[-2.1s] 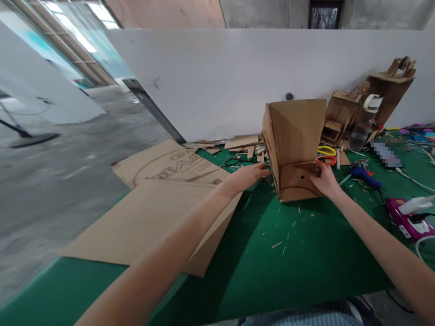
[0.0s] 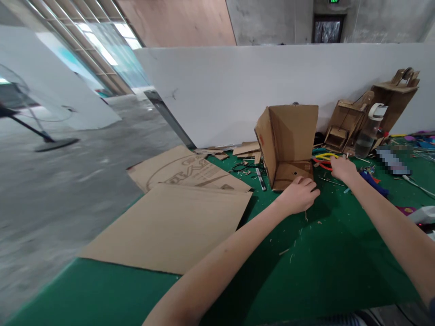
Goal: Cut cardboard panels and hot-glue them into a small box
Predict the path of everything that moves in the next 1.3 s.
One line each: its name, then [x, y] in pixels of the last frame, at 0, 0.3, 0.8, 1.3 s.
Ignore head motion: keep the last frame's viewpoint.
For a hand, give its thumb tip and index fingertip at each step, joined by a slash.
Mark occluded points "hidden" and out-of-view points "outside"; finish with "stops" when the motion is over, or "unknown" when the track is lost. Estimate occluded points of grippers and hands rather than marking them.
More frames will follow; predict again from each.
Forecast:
right hand: [334, 170]/[333, 161] [339, 167]/[335, 160] [343, 170]/[343, 164] [346, 166]/[344, 167]

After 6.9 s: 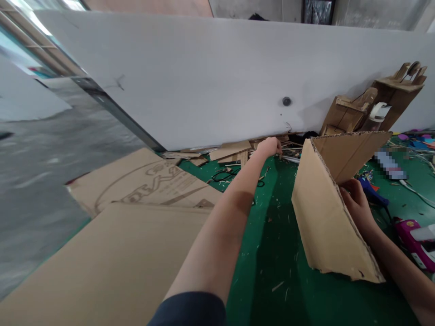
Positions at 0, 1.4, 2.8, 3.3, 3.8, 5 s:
partly built cardboard box: [333, 195] [328, 190] [286, 178] [286, 178] [287, 169] [287, 168]
thin wooden sticks: hidden [243, 135] [286, 193] [272, 120] [279, 115] [256, 117]
right hand: [340, 188]/[342, 184] [340, 189]/[342, 183] [294, 186]/[292, 187] [275, 190]/[270, 191] [277, 182]/[270, 181] [271, 184]/[267, 182]

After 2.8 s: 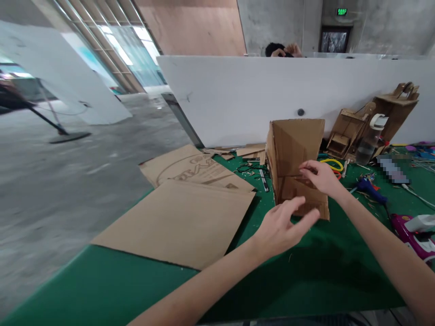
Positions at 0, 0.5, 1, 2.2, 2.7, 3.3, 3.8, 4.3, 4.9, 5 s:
partly built cardboard box: [294, 157] [294, 157] [295, 153] [295, 151] [290, 148] [286, 144] stops
large plain cardboard sheet: [180, 220] [180, 220] [180, 220] [180, 220] [180, 220] [180, 220] [180, 220] [180, 221] [232, 242] [239, 239]
cardboard panel with a hole: [291, 188] [291, 188] [291, 188] [291, 188] [286, 180] [284, 176] [295, 178] stops
thin wooden sticks: [294, 176] [287, 123] [292, 120] [275, 121] [276, 110] stops
left hand: [302, 215]/[316, 208] [268, 132]/[266, 115] [273, 152]/[274, 127] [273, 151]/[274, 127] [270, 141]/[269, 120] [270, 139]/[261, 115] [274, 173]/[287, 164] [249, 190]/[244, 193] [292, 181]/[281, 183] [294, 179]/[283, 180]
right hand: [300, 170]/[298, 171] [285, 178]/[281, 178] [287, 172]/[281, 171] [282, 175]/[279, 174] [314, 165]/[309, 162] [332, 180]/[325, 169] [329, 182]/[325, 173] [321, 184]/[316, 181] [301, 210]/[294, 198] [306, 204]/[300, 195]

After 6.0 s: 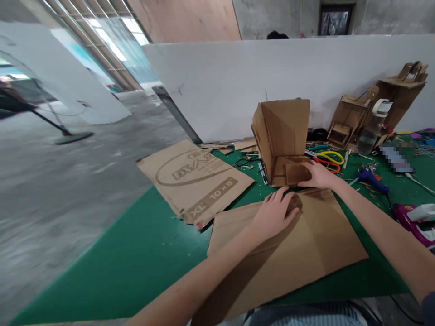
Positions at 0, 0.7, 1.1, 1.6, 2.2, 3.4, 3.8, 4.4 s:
large plain cardboard sheet: [282, 246] [270, 250] [270, 250] [268, 239] [262, 220] stops
small square cardboard panel: [298, 173] [310, 211] [314, 222] [317, 209] [325, 220] [328, 218] [318, 207] [318, 207]
left hand: [296, 209]/[295, 194] [302, 219]/[299, 191] [302, 206]/[296, 188] [296, 183]/[289, 184] [323, 247]/[320, 203] [323, 245]/[322, 214] stops
right hand: [298, 186]/[298, 164] [318, 230]/[311, 199] [319, 211]/[317, 195] [325, 197]/[321, 182] [319, 202]/[314, 179] [330, 200]/[329, 198] [331, 199]/[331, 197] [339, 174]/[341, 172]

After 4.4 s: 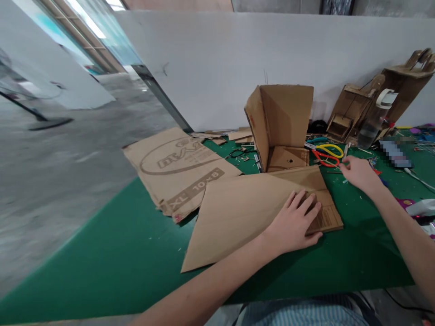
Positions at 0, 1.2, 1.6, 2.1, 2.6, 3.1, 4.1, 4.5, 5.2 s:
white pen: [345, 151] hidden [319, 170] [347, 145] [328, 160] [333, 164] [305, 177] [307, 176] [335, 169]
left hand: [321, 237]/[321, 207] [331, 229]/[324, 210] [330, 229]/[324, 209] [331, 230]/[324, 211] [331, 231]/[325, 213] [331, 231]/[326, 212] [326, 229]/[325, 213] stops

